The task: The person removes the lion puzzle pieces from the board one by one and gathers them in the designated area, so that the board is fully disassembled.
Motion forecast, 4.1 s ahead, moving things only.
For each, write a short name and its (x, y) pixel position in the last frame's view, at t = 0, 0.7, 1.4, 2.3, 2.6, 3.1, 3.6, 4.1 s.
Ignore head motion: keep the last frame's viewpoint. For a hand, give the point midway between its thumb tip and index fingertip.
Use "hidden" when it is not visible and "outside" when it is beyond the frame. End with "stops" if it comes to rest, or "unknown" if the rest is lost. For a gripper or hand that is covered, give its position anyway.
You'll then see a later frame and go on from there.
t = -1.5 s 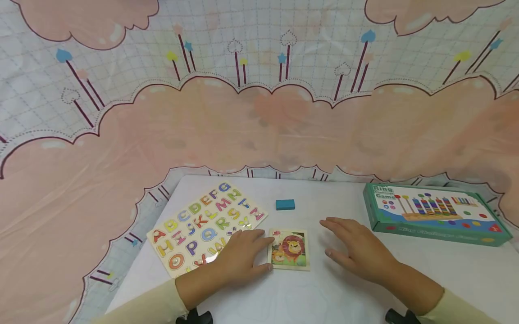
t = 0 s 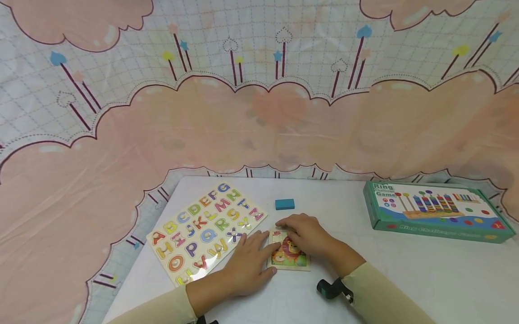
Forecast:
cream puzzle piece with pink label: (277, 235) (277, 235) (278, 235) (279, 235) (279, 235) (278, 233) (284, 225) (306, 230)
right hand: (276, 229) (273, 231) (274, 234) (275, 234) (274, 232) (271, 229) (276, 223) (300, 224)

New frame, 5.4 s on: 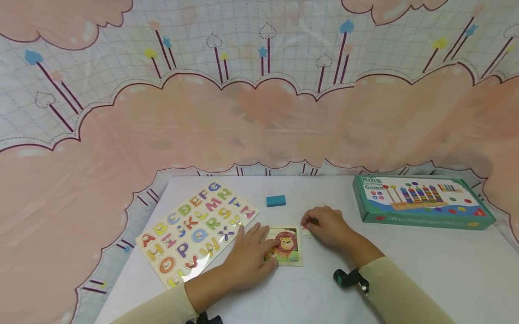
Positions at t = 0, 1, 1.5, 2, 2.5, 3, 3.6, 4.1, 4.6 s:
cream puzzle piece with red mane: (282, 232) (282, 232) (280, 232) (279, 232) (279, 231) (280, 230) (278, 229) (282, 226) (296, 227)
right hand: (298, 225) (281, 221) (269, 233) (269, 236) (270, 235) (271, 234) (271, 230) (275, 227) (289, 224)

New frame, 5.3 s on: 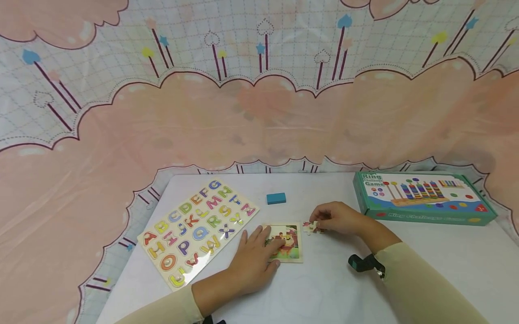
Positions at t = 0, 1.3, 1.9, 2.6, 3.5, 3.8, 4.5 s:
cream puzzle piece with red mane: (315, 226) (321, 226) (325, 229) stops
left hand: (277, 251) (285, 251) stops
right hand: (307, 223) (313, 224) (302, 221) (279, 233) (284, 234) (283, 234) (281, 224)

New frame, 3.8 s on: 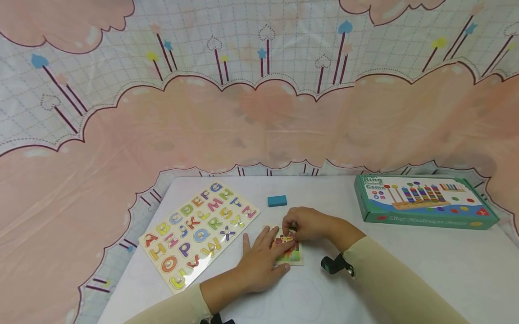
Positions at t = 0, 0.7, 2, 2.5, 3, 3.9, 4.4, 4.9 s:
dark green and red corner puzzle piece: (292, 230) (291, 226) (336, 230) (340, 231) stops
right hand: (284, 237) (282, 227) (326, 226) (330, 227) (327, 220) (297, 224) (274, 233) (265, 240)

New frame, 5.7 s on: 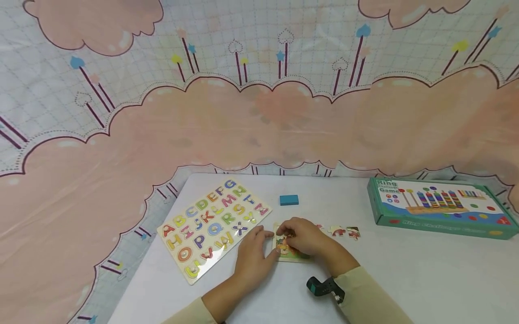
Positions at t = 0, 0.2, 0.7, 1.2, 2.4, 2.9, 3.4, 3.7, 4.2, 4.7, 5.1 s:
green foliage edge puzzle piece: (281, 241) (280, 241) (281, 240) (281, 239) (282, 239) (284, 235) (299, 230) (311, 232) (320, 241) stops
right hand: (276, 238) (275, 238) (276, 238) (276, 238) (276, 237) (280, 229) (294, 224) (305, 227) (314, 236) stops

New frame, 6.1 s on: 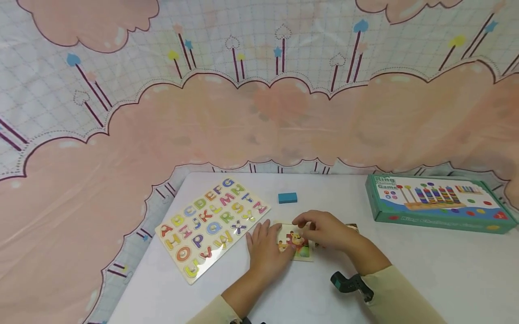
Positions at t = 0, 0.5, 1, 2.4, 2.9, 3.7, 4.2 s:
lion face center puzzle piece: (293, 239) (291, 239) (293, 239) (294, 240) (294, 238) (304, 238) (317, 240)
right hand: (291, 229) (282, 235) (286, 239) (289, 239) (286, 235) (297, 231) (310, 232)

